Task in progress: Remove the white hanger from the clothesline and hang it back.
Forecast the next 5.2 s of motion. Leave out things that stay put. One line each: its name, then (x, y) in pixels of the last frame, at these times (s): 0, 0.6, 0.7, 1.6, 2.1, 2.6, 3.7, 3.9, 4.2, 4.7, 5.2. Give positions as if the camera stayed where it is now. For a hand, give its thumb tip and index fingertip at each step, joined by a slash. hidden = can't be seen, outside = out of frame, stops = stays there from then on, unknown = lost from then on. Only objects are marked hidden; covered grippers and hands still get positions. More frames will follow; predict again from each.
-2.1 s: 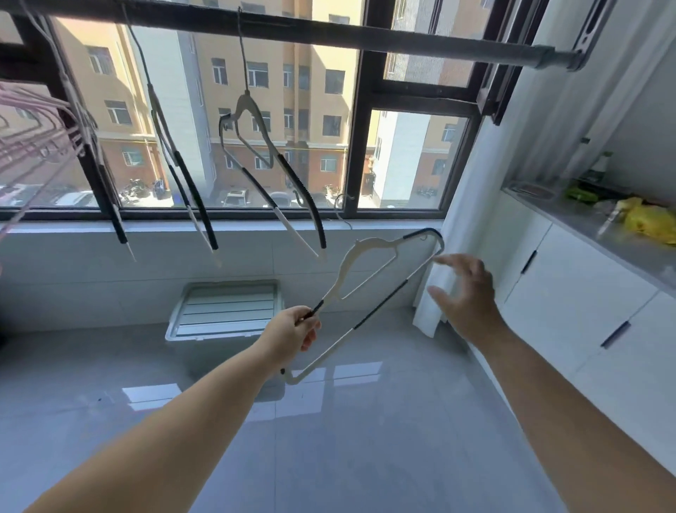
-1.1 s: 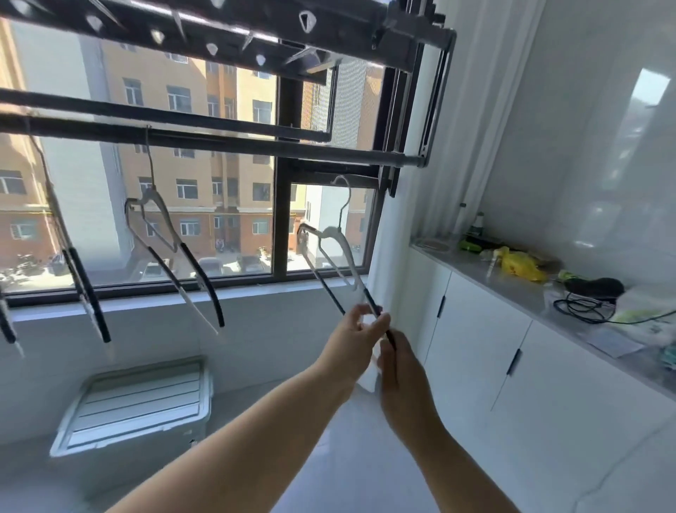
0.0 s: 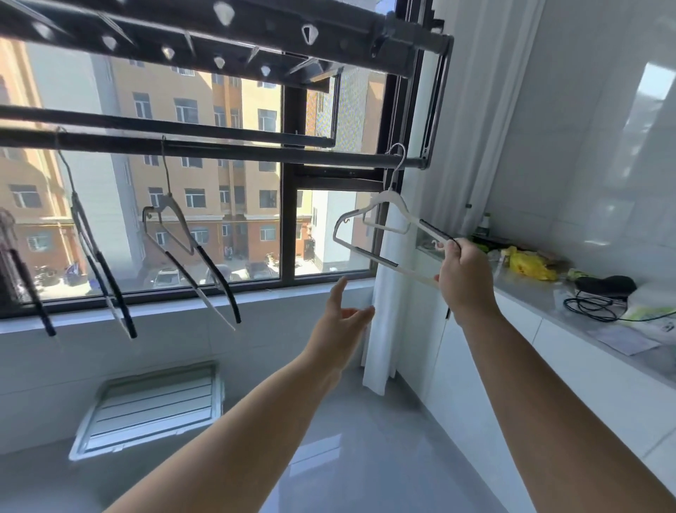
white hanger with black grips: (188, 254) (188, 254) (188, 254) (211, 235) (311, 240) (332, 237) (347, 244) stops
white hanger with black grips: (101, 264) (101, 264) (101, 264) (101, 264) (101, 264) (101, 264) (101, 264) (101, 264) (72, 264) (176, 237) (285, 246)
left hand: (373, 304)/(348, 274) (355, 319)/(354, 298) (340, 314)/(338, 291) (266, 337)/(263, 317) (321, 339)/(323, 317) (340, 323)/(339, 299) (148, 302)/(88, 253) (123, 323)/(86, 287) (128, 340)/(111, 305) (220, 330)/(218, 293) (338, 337)/(345, 310)
right hand: (453, 238)/(438, 244) (428, 259)/(437, 257) (418, 256)/(431, 233) (245, 259)/(231, 257) (344, 250)/(329, 248) (365, 243)/(349, 243) (195, 272)/(194, 254) (96, 278)/(104, 268) (90, 280)/(73, 284) (194, 254)/(173, 255) (317, 239)/(295, 248)

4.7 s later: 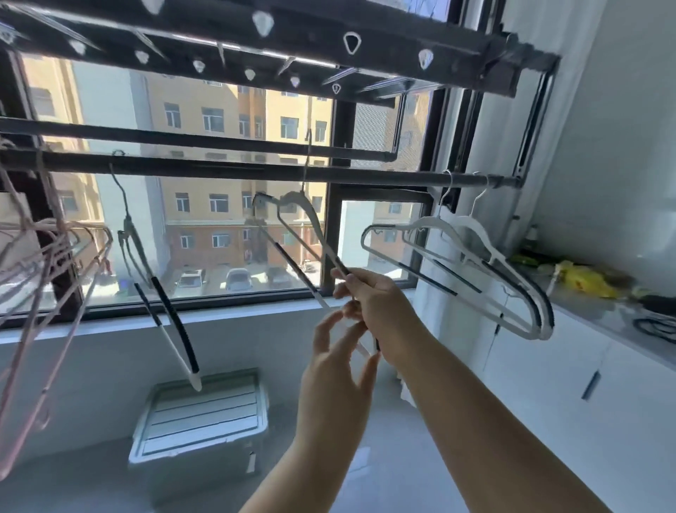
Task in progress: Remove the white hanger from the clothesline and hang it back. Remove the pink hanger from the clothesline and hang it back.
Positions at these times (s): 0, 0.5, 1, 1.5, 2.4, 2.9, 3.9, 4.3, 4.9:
white hanger with black grips: (308, 254) (402, 263) (407, 266) (432, 268) (419, 271) stops
white hanger with black grips: (153, 296) (153, 296) (153, 296) (153, 296) (153, 296) (173, 250) (342, 267) (367, 282) (375, 282)
left hand: (379, 354)/(379, 317) (501, 370)/(506, 342) (493, 373)/(490, 339) (456, 374)/(444, 338) (239, 362)/(210, 331) (246, 358)/(245, 329) (421, 349)/(419, 333) (419, 361)/(415, 341) (121, 366)/(70, 317)
right hand: (348, 276)/(327, 276) (462, 263)/(440, 273) (454, 275)/(434, 281) (471, 294)/(460, 291) (211, 308)/(211, 311) (216, 278)/(195, 275) (397, 283)/(381, 292) (403, 303)/(385, 308) (397, 289)/(401, 270)

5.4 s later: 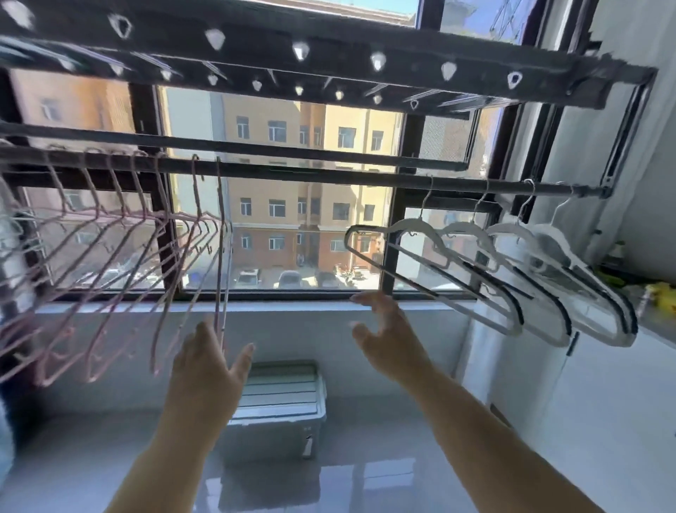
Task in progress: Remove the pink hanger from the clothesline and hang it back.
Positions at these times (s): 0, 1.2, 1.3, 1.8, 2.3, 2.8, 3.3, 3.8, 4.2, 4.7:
white hanger with black grips: (570, 270) (570, 270) (570, 270) (570, 270) (570, 270) (570, 270) (570, 270) (570, 270) (570, 270) (553, 256)
white hanger with black grips: (484, 273) (484, 273) (484, 273) (484, 273) (484, 273) (484, 273) (484, 273) (487, 258) (495, 264) (495, 264)
white hanger with black grips: (433, 270) (433, 270) (433, 270) (418, 258) (441, 272) (448, 263) (457, 258) stops
thin pink wire hanger: (223, 270) (338, 266) (340, 266) (359, 280) stops
left hand: (247, 349)/(206, 320) (381, 357)/(380, 323) (392, 355)/(391, 330) (444, 372)/(423, 347) (478, 334)/(460, 304) (477, 338)/(474, 302) (483, 339)/(470, 298) (483, 338)/(474, 298) (484, 341)/(467, 299) (513, 324)/(512, 274)
right hand: (351, 320)/(347, 297) (355, 302)/(343, 294) (367, 297)/(361, 288) (488, 290)/(474, 278) (458, 304)/(448, 301) (460, 303)/(451, 303) (511, 268)/(517, 250) (509, 265)/(495, 253) (530, 259)/(525, 247) (555, 273)/(536, 265)

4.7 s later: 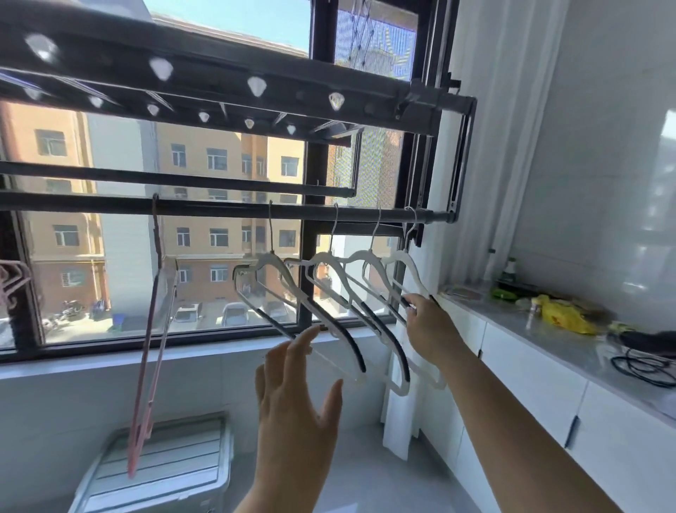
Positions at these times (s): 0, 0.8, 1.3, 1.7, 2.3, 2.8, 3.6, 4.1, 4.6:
white hanger with black grips: (287, 307) (287, 307) (287, 307) (287, 307) (287, 307) (280, 297) (304, 298) (316, 303) (316, 303)
thin pink wire hanger: (153, 344) (153, 344) (153, 344) (153, 344) (153, 344) (153, 344) (153, 344) (153, 344) (142, 324)
left hand: (340, 387)/(321, 325) (358, 391)/(343, 337) (364, 391)/(339, 337) (362, 390)/(339, 338) (357, 390)/(329, 337) (344, 399)/(314, 342) (322, 395)/(288, 337) (161, 368)/(127, 328) (152, 465)/(147, 421)
right hand: (415, 311)/(402, 301) (394, 288)/(402, 275) (364, 305)/(357, 301) (379, 299)/(368, 309) (316, 299)/(322, 281) (330, 305)/(322, 300) (337, 306)/(334, 309) (269, 339)/(270, 303) (130, 382)/(128, 361)

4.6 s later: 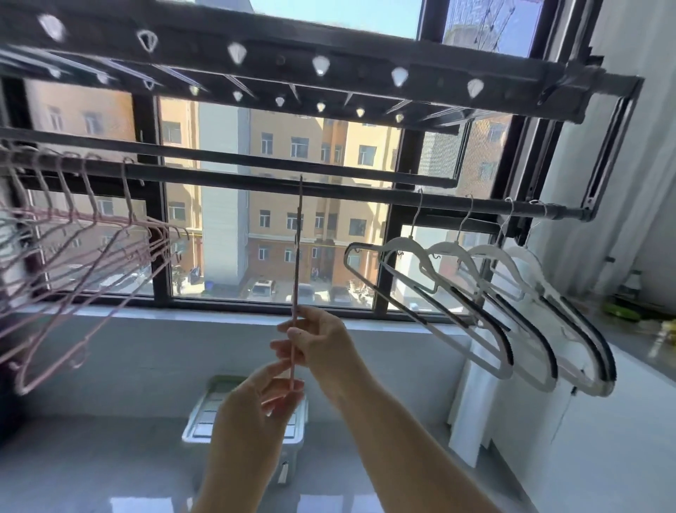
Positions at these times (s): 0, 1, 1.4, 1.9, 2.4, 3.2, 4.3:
thin pink wire hanger: (296, 286) (360, 287) (373, 286) (383, 288) (394, 289) (368, 298) (368, 298)
thin pink wire hanger: (106, 291) (106, 291) (106, 291) (106, 291) (106, 291) outside (262, 277)
left hand: (303, 401)/(301, 365) (383, 406)/(385, 371) (400, 407)/(403, 366) (422, 400)/(424, 366) (389, 400)/(386, 353) (27, 401)/(31, 365) (281, 385)/(311, 378)
right hand: (288, 331)/(283, 314) (362, 333)/(354, 312) (382, 331)/(374, 308) (399, 330)/(388, 307) (412, 323)/(416, 298) (60, 313)/(67, 308) (309, 300)/(295, 292)

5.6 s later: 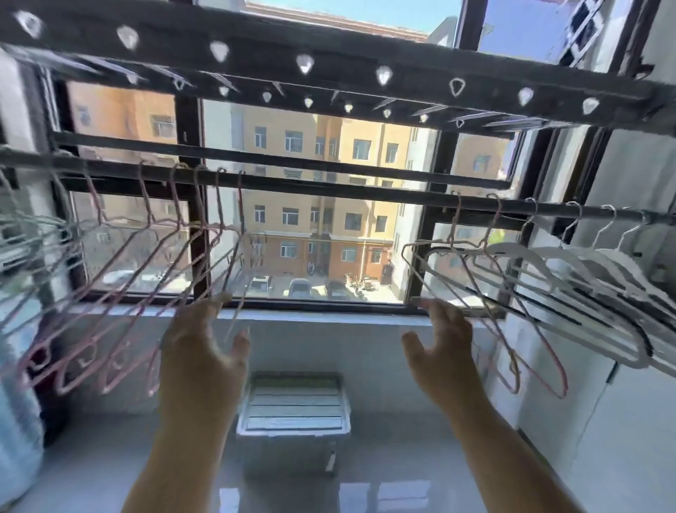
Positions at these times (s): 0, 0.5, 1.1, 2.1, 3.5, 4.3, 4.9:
thin pink wire hanger: (238, 286) (200, 290) (252, 292) (374, 296) (391, 305) stops
thin pink wire hanger: (163, 302) (163, 302) (163, 302) (163, 302) (163, 302) (194, 273) (286, 288)
left hand: (240, 338)/(229, 302) (170, 412)/(168, 368) (237, 432)/(254, 385) (406, 426)/(426, 380) (179, 386)/(160, 338) (225, 399)/(231, 370) (311, 393)/(315, 374)
right hand: (403, 324)/(411, 297) (164, 367)/(176, 346) (242, 341)/(221, 335) (399, 338)/(387, 336) (232, 346)/(237, 314) (234, 318)/(219, 301) (320, 316)/(311, 305)

